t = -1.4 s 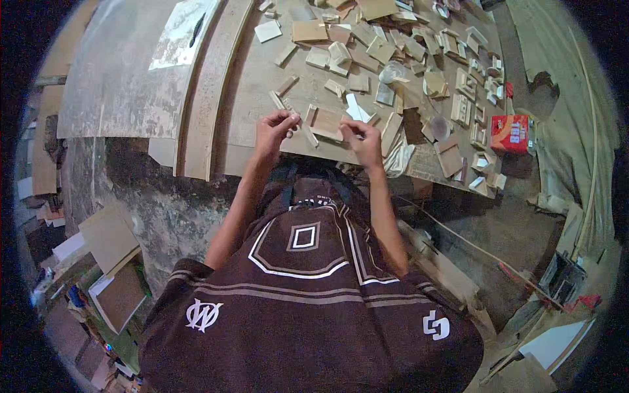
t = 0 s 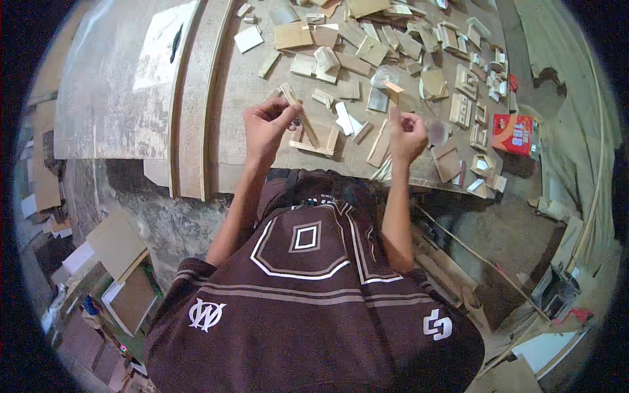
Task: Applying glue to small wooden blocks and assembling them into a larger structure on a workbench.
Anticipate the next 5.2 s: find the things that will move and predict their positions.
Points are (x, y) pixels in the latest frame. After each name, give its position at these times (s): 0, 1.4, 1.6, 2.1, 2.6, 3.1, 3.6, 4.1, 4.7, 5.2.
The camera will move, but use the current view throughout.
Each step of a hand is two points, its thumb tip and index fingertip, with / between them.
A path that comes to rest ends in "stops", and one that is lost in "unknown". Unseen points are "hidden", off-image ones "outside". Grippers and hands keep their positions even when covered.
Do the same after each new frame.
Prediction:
narrow wooden strip: (301, 116) (288, 138) (285, 133) (303, 137) (305, 144) (302, 150) (304, 159) (306, 156) (304, 169) (316, 163)
flat wooden glue spreader: (394, 94) (399, 76) (408, 81) (404, 132) (385, 149) (372, 154) (368, 150) (379, 155) (372, 174) (395, 166)
left hand: (297, 105)/(298, 109) (289, 130)/(289, 130) (287, 125)/(287, 125) (307, 130)/(308, 127) (309, 141)/(308, 133) (308, 145)/(306, 139) (315, 145)/(313, 141) (313, 148)/(312, 144) (312, 151)/(318, 149) (322, 154)/(323, 150)
right hand: (393, 107)/(401, 118) (408, 72)/(412, 78) (424, 83)/(429, 90) (443, 159)/(456, 143) (423, 177)/(420, 167) (410, 171)/(404, 177) (409, 165)/(403, 172) (412, 171)/(407, 171) (400, 195)/(407, 186) (414, 187)/(418, 184)

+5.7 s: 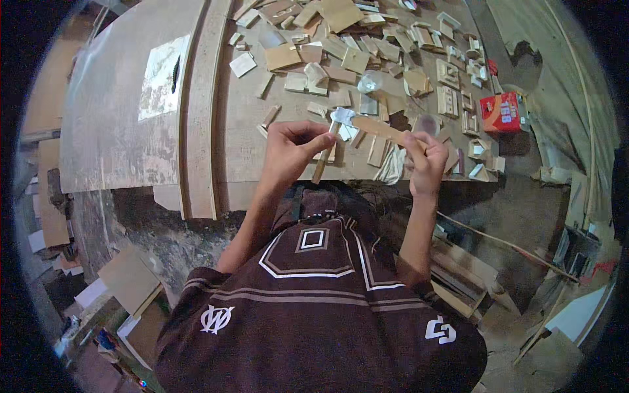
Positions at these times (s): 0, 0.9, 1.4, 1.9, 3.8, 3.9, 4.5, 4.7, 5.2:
narrow wooden strip: (326, 150) (340, 135) (323, 129) (298, 123) (323, 96) (322, 98) (314, 117) (307, 117) (304, 113)
flat wooden glue spreader: (376, 128) (392, 119) (412, 95) (381, 84) (379, 130) (378, 133) (374, 156) (361, 157) (366, 152)
left hand: (332, 138)/(331, 134) (342, 126)/(342, 125) (323, 120)/(324, 121) (294, 116)/(293, 117) (318, 89)/(314, 91) (319, 91)/(315, 93) (312, 107)/(307, 108) (307, 108)/(302, 109) (303, 106)/(298, 106)
right hand: (409, 138)/(409, 140) (421, 125)/(421, 129) (426, 101)/(429, 103) (383, 83)/(387, 83) (419, 138)/(422, 123) (417, 141)/(420, 127) (409, 162)/(414, 150) (402, 161)/(405, 150) (400, 160)/(404, 148)

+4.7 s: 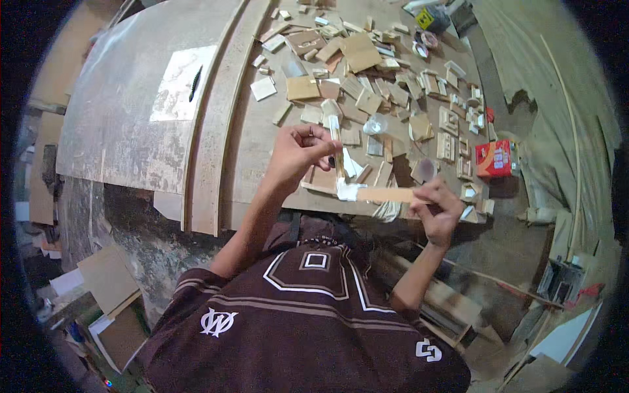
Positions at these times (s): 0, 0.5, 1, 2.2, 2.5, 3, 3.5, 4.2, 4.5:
narrow wooden strip: (337, 153) (334, 149) (349, 143) (359, 147) (353, 152) (292, 170) (281, 175) (326, 168) (331, 171)
flat wooden glue spreader: (381, 195) (385, 191) (391, 180) (395, 177) (390, 177) (401, 129) (381, 127) stops
left hand: (338, 145)/(332, 145) (335, 142)/(329, 141) (349, 136)/(343, 135) (358, 139)/(352, 139) (351, 145)/(346, 147) (287, 164)/(286, 165) (273, 171)/(271, 171) (319, 165)/(320, 163) (325, 169)/(329, 168)
right hand: (413, 201)/(417, 191) (411, 199)/(416, 189) (421, 190)/(426, 180) (429, 181)/(431, 174) (423, 180)/(425, 174) (417, 131)/(418, 130) (384, 122)/(389, 120) (331, 167)/(325, 171) (335, 172)/(327, 172)

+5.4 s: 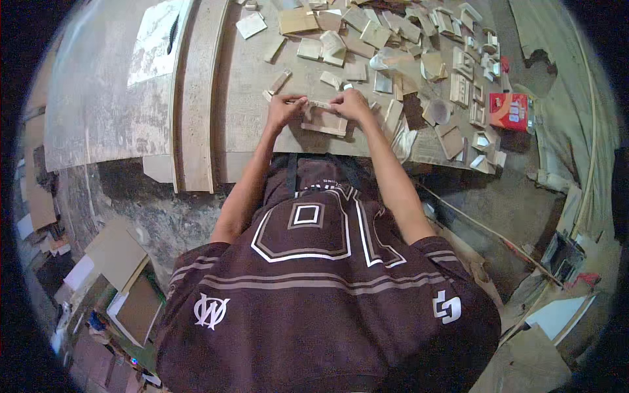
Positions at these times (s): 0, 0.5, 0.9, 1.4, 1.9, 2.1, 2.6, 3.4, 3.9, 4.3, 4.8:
left hand: (305, 99)/(303, 98) (310, 102)/(307, 101) (312, 103)/(308, 102) (311, 102)/(307, 100) (309, 103)/(306, 100) (309, 102)/(306, 100) (311, 102)/(307, 99) (312, 102)/(308, 100) (311, 100)/(305, 102) (312, 107)/(306, 106) (313, 113)/(311, 107)
right hand: (328, 108)/(330, 104) (328, 108)/(330, 106) (327, 109)/(330, 104) (353, 105)/(354, 103) (346, 114)/(348, 107) (345, 116)/(347, 107) (343, 113)/(346, 106) (344, 111)/(349, 110) (344, 111)/(348, 114) (343, 113)/(346, 113) (342, 118)/(343, 111)

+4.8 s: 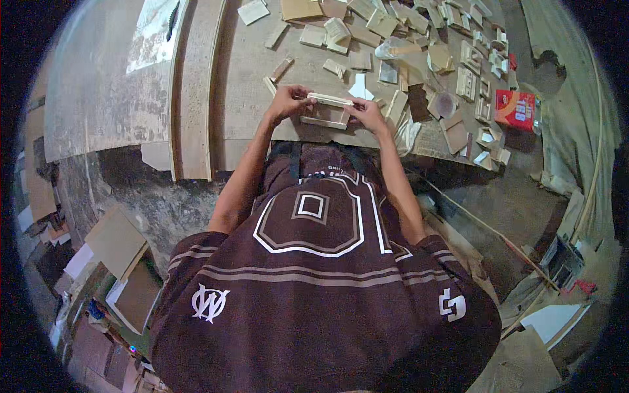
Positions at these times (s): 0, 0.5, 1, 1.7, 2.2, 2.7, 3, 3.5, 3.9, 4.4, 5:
narrow wooden strip: (330, 99) (336, 95) (339, 98) (340, 103) (341, 104) (347, 114) (351, 117) (369, 122) (383, 122) (384, 123) (401, 127)
small wooden frame assembly: (326, 112) (332, 109) (333, 115) (333, 119) (333, 123) (342, 128) (341, 131) (355, 127) (368, 123) (371, 122) (389, 127)
left hand: (315, 101)/(314, 95) (320, 100)/(317, 88) (325, 98)/(323, 95) (322, 95)/(321, 97) (323, 98)/(319, 101) (331, 104)/(328, 108) (337, 103)/(334, 106) (365, 99)/(360, 101) (367, 74)/(366, 91) (348, 108)/(352, 113) (365, 118)/(368, 125)
right hand: (345, 107)/(346, 100) (352, 108)/(354, 99) (356, 110)/(355, 104) (358, 111)/(354, 110) (361, 112)/(355, 112) (362, 120)/(353, 121) (366, 128)/(355, 127) (367, 122)/(361, 120) (382, 124)/(375, 115) (382, 122)/(377, 122) (397, 125)/(399, 130)

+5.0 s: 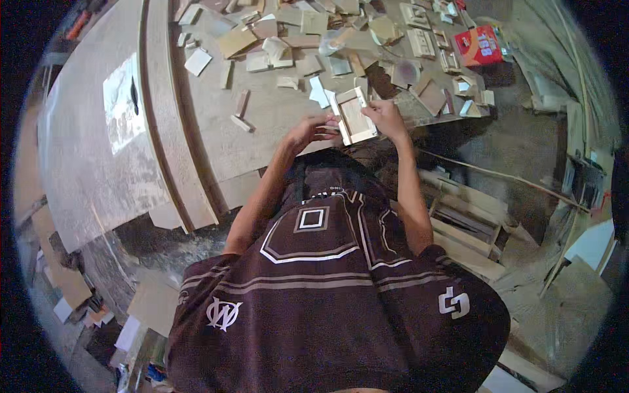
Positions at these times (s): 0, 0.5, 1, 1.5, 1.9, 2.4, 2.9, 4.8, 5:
narrow wooden strip: (367, 111) (391, 103) (384, 95) (393, 87) (398, 82) (397, 85) (398, 87) (449, 18) (446, 22)
small wooden frame assembly: (353, 116) (377, 104) (370, 96) (379, 88) (384, 82) (384, 86) (386, 88) (444, 21) (441, 24)
left hand: (328, 117)/(336, 122) (340, 110)/(344, 113) (349, 93)/(352, 95) (356, 88)/(359, 88) (362, 80)/(363, 80) (372, 80)/(373, 79) (378, 82)/(380, 81) (308, 89)/(315, 95) (306, 87)/(314, 93)
right hand: (361, 110)/(367, 114) (388, 103)/(391, 111) (386, 92)/(381, 98) (394, 83)/(402, 93) (397, 81)/(393, 84) (390, 87)/(387, 82) (395, 91)/(390, 85) (447, 23)/(450, 13) (445, 26)/(447, 15)

